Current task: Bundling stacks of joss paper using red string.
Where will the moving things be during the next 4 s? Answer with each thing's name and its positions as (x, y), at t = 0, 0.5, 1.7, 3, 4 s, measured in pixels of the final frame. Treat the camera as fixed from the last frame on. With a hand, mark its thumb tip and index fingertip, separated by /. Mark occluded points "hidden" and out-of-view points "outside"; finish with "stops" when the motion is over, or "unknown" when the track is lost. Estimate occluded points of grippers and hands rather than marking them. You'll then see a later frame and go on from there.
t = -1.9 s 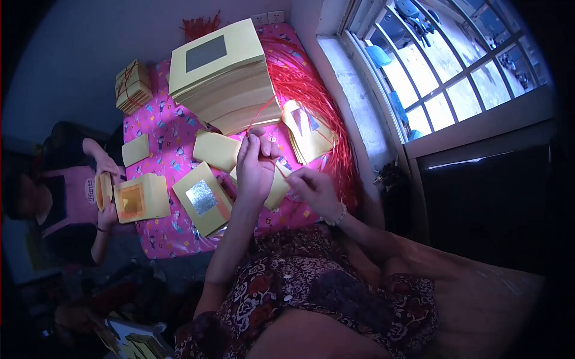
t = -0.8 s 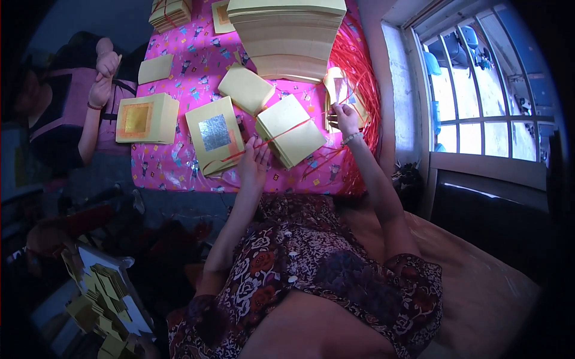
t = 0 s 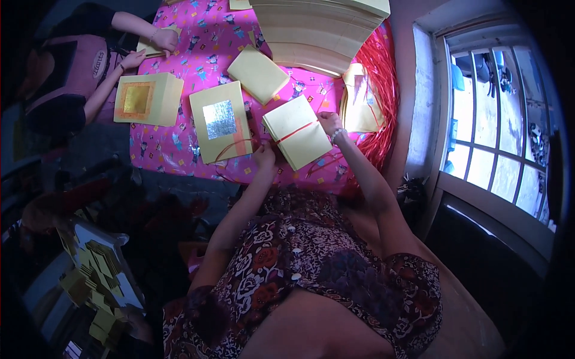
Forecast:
thick stack of folded yellow joss paper: (297, 133) (299, 139) (314, 136) (305, 131) (305, 131)
red string: (296, 131) (301, 141) (265, 121) (305, 136) (308, 134)
left hand: (266, 140)/(271, 141) (270, 144)/(275, 146) (278, 120)/(288, 118) (316, 134)/(318, 123) (301, 129)/(310, 123)
right hand: (313, 115)/(313, 119) (313, 126)/(313, 126) (334, 120)/(329, 119) (307, 137)/(309, 130) (324, 146)/(319, 146)

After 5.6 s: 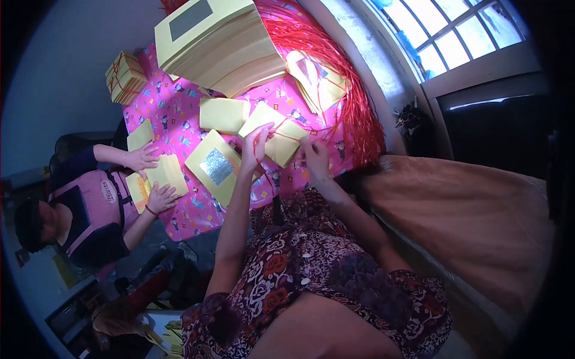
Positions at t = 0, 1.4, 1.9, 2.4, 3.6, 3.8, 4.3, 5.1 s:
thick stack of folded yellow joss paper: (274, 134) (274, 134) (271, 147) (287, 160) (273, 141) stops
red string: (277, 132) (269, 142) (268, 148) (286, 162) (279, 139) (275, 140) (248, 133) (266, 141)
left hand: (266, 129)/(272, 123) (240, 118)/(241, 120) (244, 121)/(249, 125) (258, 140)/(262, 146) (255, 132)/(262, 134) (249, 136)/(257, 137) (250, 136)/(257, 134) (257, 145)/(258, 138)
right hand: (301, 139)/(298, 145) (301, 160)/(298, 167) (295, 155)/(293, 161) (314, 160)/(312, 167) (311, 127)/(311, 127) (285, 131)/(286, 125) (258, 141)/(258, 135) (265, 128)/(266, 126)

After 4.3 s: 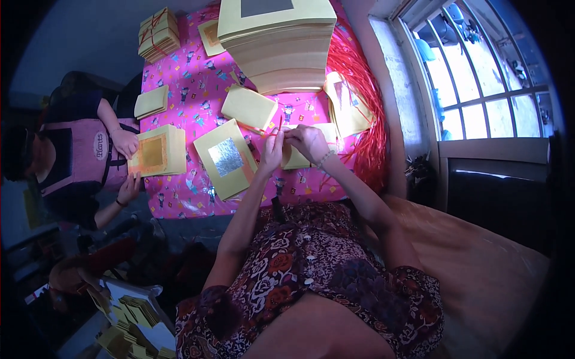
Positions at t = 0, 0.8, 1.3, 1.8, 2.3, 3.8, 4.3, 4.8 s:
red string: (282, 129) (297, 143) (287, 142) (291, 143) (291, 141) (280, 133) stops
left hand: (283, 133)/(290, 133) (285, 143)/(289, 137) (278, 144)/(277, 140) (272, 148)/(274, 146) (269, 138)/(271, 137) (275, 132)/(279, 130) (275, 137)/(277, 133) (273, 134)/(271, 129)
right hand: (289, 140)/(291, 135) (302, 130)/(302, 129) (296, 138)/(299, 133) (309, 138)/(312, 135) (306, 134)/(310, 132) (284, 140)/(288, 135) (281, 138)/(282, 131) (282, 131)/(279, 127)

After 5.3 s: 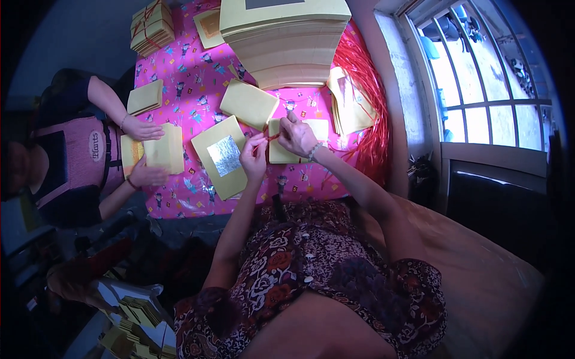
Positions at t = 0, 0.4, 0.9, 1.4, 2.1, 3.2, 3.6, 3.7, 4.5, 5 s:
red string: (272, 137) (273, 137) (302, 145) (303, 143) (302, 146) (299, 135) (298, 133) (300, 132) (305, 137) (306, 139)
left hand: (265, 140)/(263, 138) (260, 143)/(259, 139) (276, 138)/(275, 125) (268, 147)/(255, 141) (283, 140)/(275, 126) (306, 163)/(311, 153) (307, 161)/(311, 152) (298, 153)/(302, 145) (279, 132)/(282, 129) (292, 118)/(290, 97)
right hand: (282, 135)/(286, 130) (287, 131)/(290, 126) (326, 137)/(323, 132) (336, 139)/(341, 133) (339, 153)/(341, 150) (324, 155)/(326, 150) (319, 150)/(324, 147) (320, 148)/(325, 146) (328, 148)/(332, 148) (323, 125)/(337, 109)

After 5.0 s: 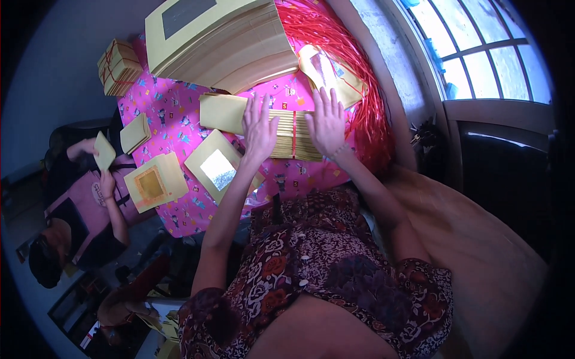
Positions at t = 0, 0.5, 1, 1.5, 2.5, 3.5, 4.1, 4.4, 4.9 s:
red string: (294, 135) (294, 138) (293, 138) (294, 135) (294, 137) (293, 134) (295, 135) (293, 135) (305, 139)
left hand: (275, 117)/(267, 97) (282, 123)/(273, 102) (282, 129)/(270, 108) (272, 128)/(263, 117) (281, 145)/(273, 138) (285, 147)/(290, 138) (286, 148)/(290, 141) (269, 144)/(267, 136) (262, 135)/(269, 130)
right hand: (308, 116)/(318, 95) (301, 124)/(307, 105) (302, 132)/(305, 110) (313, 134)/(328, 118) (315, 139)/(318, 135) (309, 135)/(314, 132) (312, 134)/(315, 133) (317, 123)/(322, 113) (329, 117)/(321, 118)

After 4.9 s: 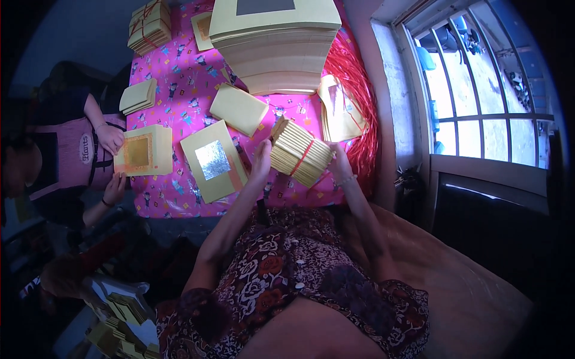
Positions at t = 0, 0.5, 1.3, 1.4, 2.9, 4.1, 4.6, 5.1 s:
thick stack of folded yellow joss paper: (301, 153) (296, 154) (296, 162) (296, 162) (292, 163) (292, 160) (289, 159) (292, 152)
red string: (303, 156) (302, 155) (294, 163) (294, 163) (291, 164) (292, 161) (289, 160) (292, 152)
left hand: (266, 140)/(272, 138) (293, 165)/(291, 148) (295, 141)/(293, 131) (295, 141)/(294, 134) (295, 143)/(294, 137) (289, 143)/(285, 133) (252, 142)/(270, 143) (275, 148)/(266, 130)
right hand: (331, 143)/(321, 143) (315, 157)/(308, 155) (298, 149)/(304, 136) (298, 149)/(304, 136) (300, 168)/(309, 147) (300, 182)/(316, 161) (313, 144)/(301, 152) (313, 148)/(311, 138)

